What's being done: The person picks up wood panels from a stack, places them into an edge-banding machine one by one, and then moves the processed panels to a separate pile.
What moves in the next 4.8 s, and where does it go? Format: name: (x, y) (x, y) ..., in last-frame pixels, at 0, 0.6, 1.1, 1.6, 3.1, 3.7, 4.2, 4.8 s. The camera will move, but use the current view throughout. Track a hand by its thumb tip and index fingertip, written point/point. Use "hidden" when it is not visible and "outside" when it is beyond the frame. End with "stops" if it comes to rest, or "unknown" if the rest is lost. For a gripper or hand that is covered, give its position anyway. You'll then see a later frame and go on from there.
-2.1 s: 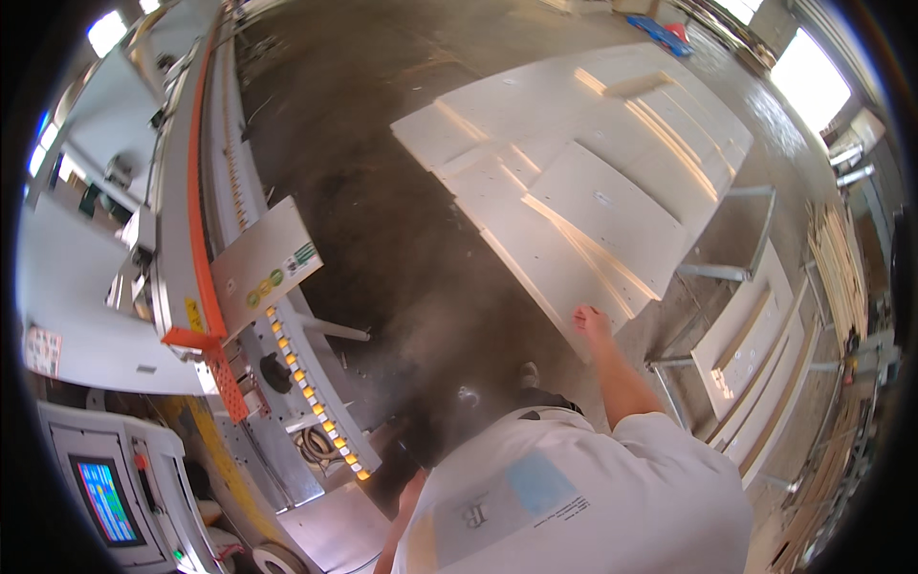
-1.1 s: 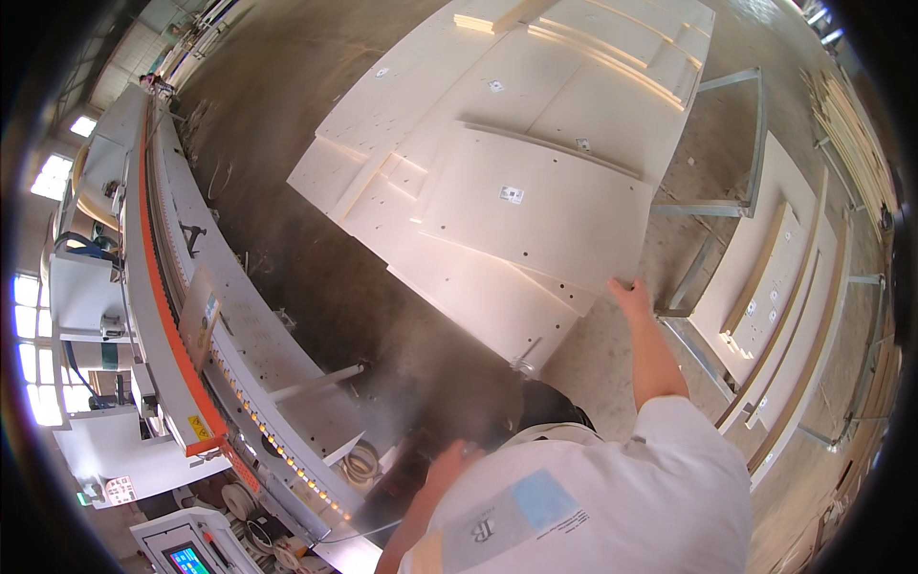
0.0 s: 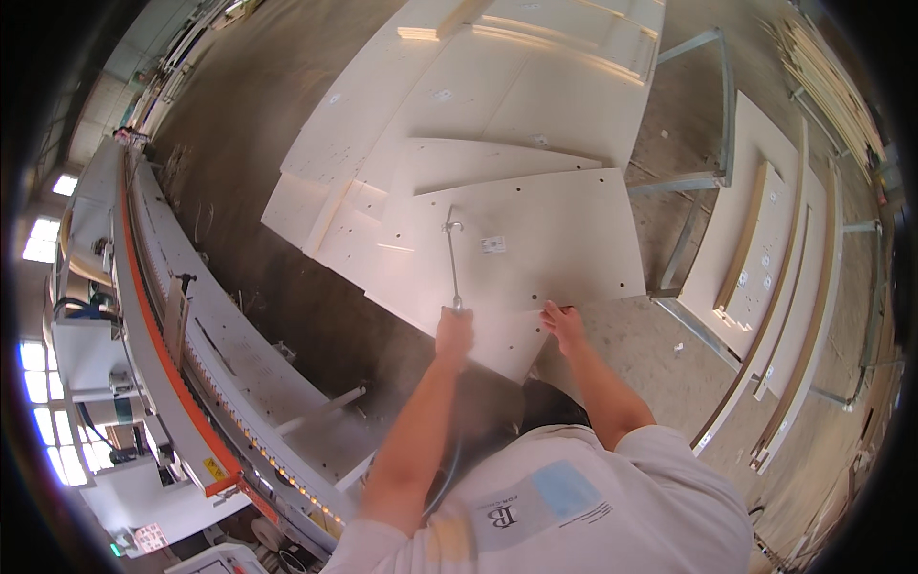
air blow gun with long nozzle: (453, 263) (423, 386) (540, 367) (430, 390) (457, 487) outside outside (402, 553)
beige drilled wood panel: (516, 244) (520, 246) (522, 247) (519, 248) (338, 439) (327, 557) (330, 571) (301, 562)
left hand: (469, 313)/(463, 319) (429, 438)/(427, 440) (515, 428)/(504, 424) (444, 441)/(441, 443) (465, 508)/(467, 514) outside outside outside
right hand: (546, 304)/(546, 307) (553, 302)/(553, 302) (592, 298)/(566, 300) (578, 291)/(558, 293) (450, 352)/(442, 356) (357, 469)/(360, 465) (359, 489)/(368, 484) (355, 490)/(367, 485)

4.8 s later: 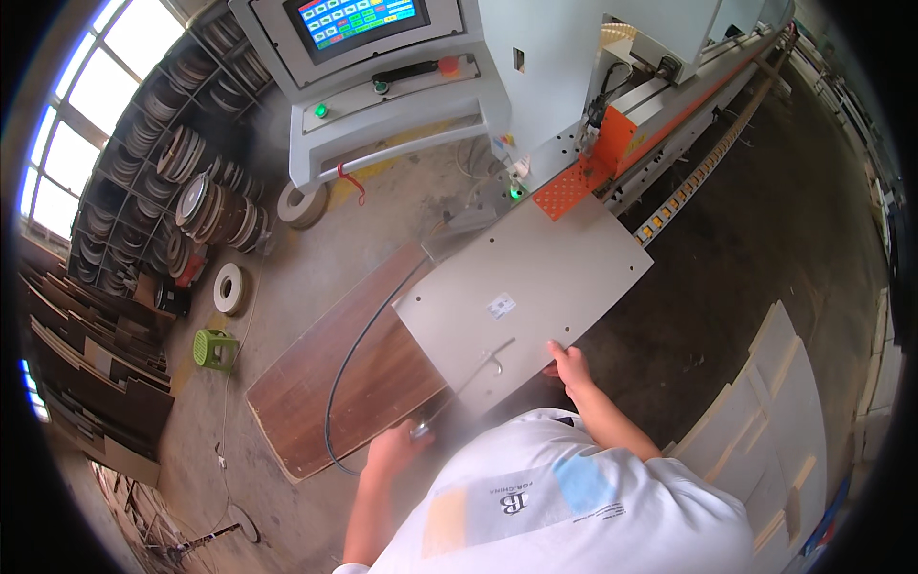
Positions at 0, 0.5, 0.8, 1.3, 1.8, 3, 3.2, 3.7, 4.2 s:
air blow gun with long nozzle: (462, 390) (435, 394) (275, 339) (403, 403) (554, 468) (646, 500) (640, 538) (632, 538) (649, 456)
beige drilled wood panel: (522, 294) (580, 262) (631, 261) (631, 261) (631, 261) hidden hidden hidden hidden
beige drilled wood panel: (713, 505) (713, 505) (713, 505) (713, 505) (713, 505) (692, 507) (679, 510) (674, 509) (668, 509)
left hand: (430, 439)/(415, 433) (411, 436)/(395, 432) (281, 349)/(269, 345) (361, 419)/(356, 399) (514, 470)/(507, 455) (614, 515)/(609, 500) (621, 536)/(624, 521) (615, 533)/(617, 518) (616, 472)/(607, 459)
right hand: (551, 342)/(548, 353) (603, 296)/(599, 303) (620, 319)/(618, 316) (611, 461)/(606, 455) (629, 531)/(625, 525) (678, 504)/(667, 500) (655, 514)/(648, 509) (634, 526)/(633, 518) (638, 522)/(630, 519)

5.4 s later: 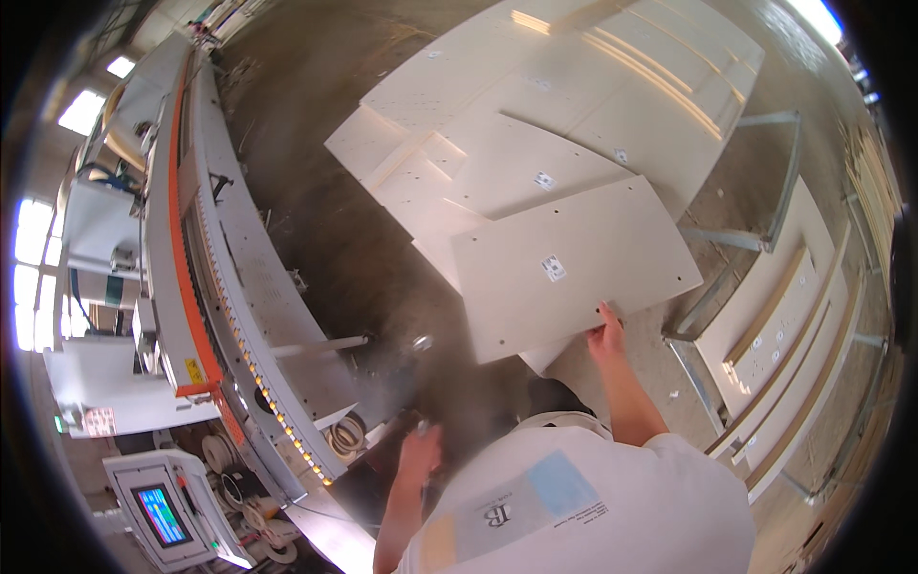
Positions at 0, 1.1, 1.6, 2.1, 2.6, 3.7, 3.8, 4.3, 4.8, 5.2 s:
air blow gun with long nozzle: (422, 380) (386, 562) outside (349, 523) (346, 484) (414, 409) (444, 405) (430, 375) (432, 347) (499, 346)
beige drilled wood panel: (571, 268) (331, 444) (321, 458) (297, 444) (280, 391) (182, 258) stops
beige drilled wood panel: (538, 175) (538, 175) (538, 175) (538, 175) (538, 175) (538, 175) (538, 175) (553, 198) (556, 254) (572, 256)
left hand: (440, 435)/(438, 443) outside outside (384, 549)/(377, 549) (376, 515)/(374, 511) (420, 468)/(420, 461) (432, 460)/(428, 456) (431, 439)/(428, 442) (423, 401)/(410, 409) (469, 404)/(456, 402)
right hand: (603, 306)/(600, 302) (363, 410)/(364, 406) (325, 424)/(334, 414) (302, 409)/(312, 397) (282, 359)/(287, 351) (542, 320)/(537, 322) (541, 297)/(537, 300) (541, 232)/(530, 248) (556, 305)/(553, 309) (581, 298)/(580, 293)

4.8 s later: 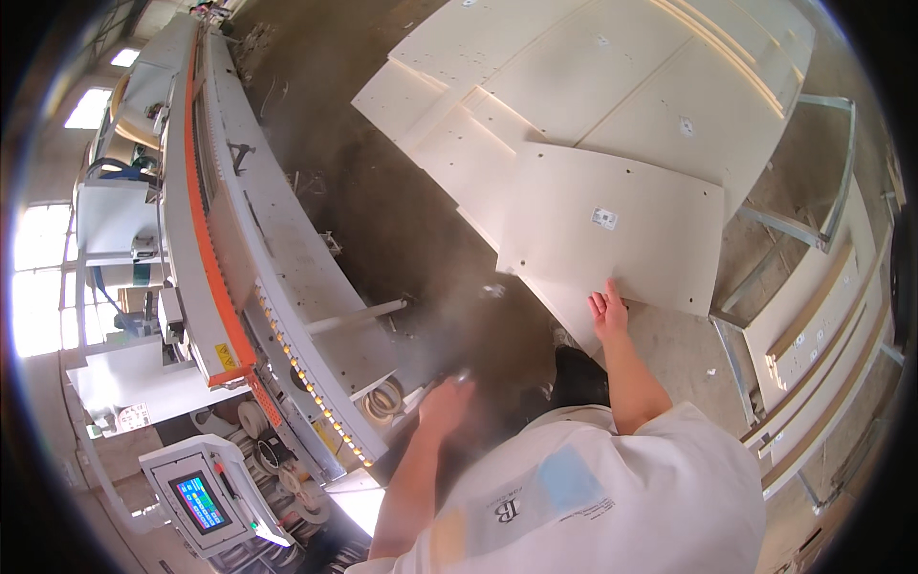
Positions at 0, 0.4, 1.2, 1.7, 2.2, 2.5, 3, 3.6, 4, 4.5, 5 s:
air blow gun with long nozzle: (480, 327) (556, 334) (424, 370) (411, 488) (393, 524) (403, 527) (410, 488) (392, 495) (318, 552) hidden hidden
beige drilled wood panel: (614, 227) (642, 237) (464, 313) (362, 400) (334, 463) (335, 464) (320, 452) (301, 396) (252, 331) stops
left hand: (471, 386)/(456, 392) (522, 397)/(507, 391) (446, 419)/(443, 420) (449, 515)/(452, 526) (432, 533)/(439, 539) (438, 545)/(442, 548) (442, 520)/(447, 524) (391, 529)/(381, 525) (313, 527)/(311, 530) (315, 504)/(318, 499) (518, 434)/(521, 424)
right hand: (610, 281)/(606, 284) (639, 278)/(637, 271) (552, 316)/(546, 304) (459, 349)/(444, 343) (380, 405)/(382, 399) (368, 410)/(374, 403) (350, 403)/(358, 397) (314, 339)/(319, 335) (408, 327)/(416, 323) (524, 403)/(532, 392) (619, 415)/(622, 409)

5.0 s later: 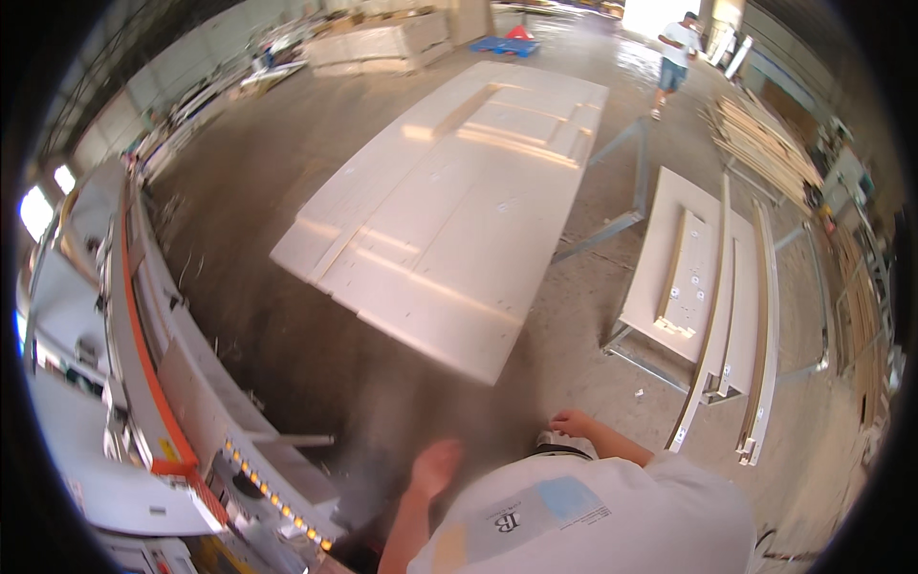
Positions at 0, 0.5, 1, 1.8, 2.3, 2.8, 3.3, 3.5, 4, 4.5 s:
small beige drilled wood panel: (514, 122) (514, 122) (514, 122) (514, 122) (513, 125) (514, 137) (510, 165) (508, 171) (498, 176) (492, 181)
bunch of beige notched wood panels: (514, 141) (514, 141) (514, 141) (514, 141) (536, 159) (546, 180) (567, 194) (567, 200) (559, 217) (562, 218)
left hand: (457, 453)/(456, 444) (536, 375)/(533, 370) (519, 260)/(516, 263) (469, 141)/(453, 142) (459, 141)/(445, 145) (461, 167)/(443, 174) (474, 203)/(456, 212) (475, 203)/(458, 212) (458, 195)/(438, 204) (459, 209)/(442, 219)
right hand: (550, 425)/(552, 424) (591, 367)/(589, 368) (603, 271)/(603, 274) (580, 174)/(590, 184) (579, 173)/(591, 183) (590, 191)/(603, 196) (600, 194)/(604, 197) (604, 200)/(608, 206) (590, 202)/(603, 207) (581, 200)/(591, 202)

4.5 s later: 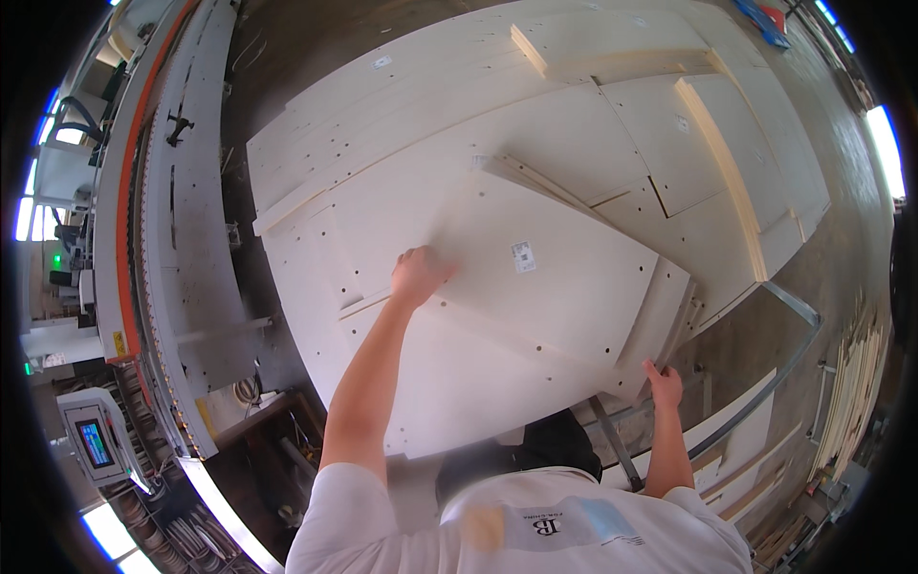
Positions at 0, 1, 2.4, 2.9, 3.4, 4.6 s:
air blow gun with long nozzle: hidden hidden (150, 488) (150, 488) (156, 480) (163, 470)
small beige drilled wood panel: (542, 270) (403, 359) (215, 433) (184, 420) (188, 415) (183, 420)
bunch of beige notched wood panels: (595, 370) (498, 243) stops
left hand: (457, 271)/(432, 256) (361, 383)/(346, 372) (256, 507)/(257, 498) (217, 500)/(219, 497) (171, 465)/(170, 465) (197, 479)/(198, 482)
right hand: (647, 364)/(658, 367) (517, 379)/(537, 373) (244, 407)/(270, 406) (220, 410)/(232, 406) stops

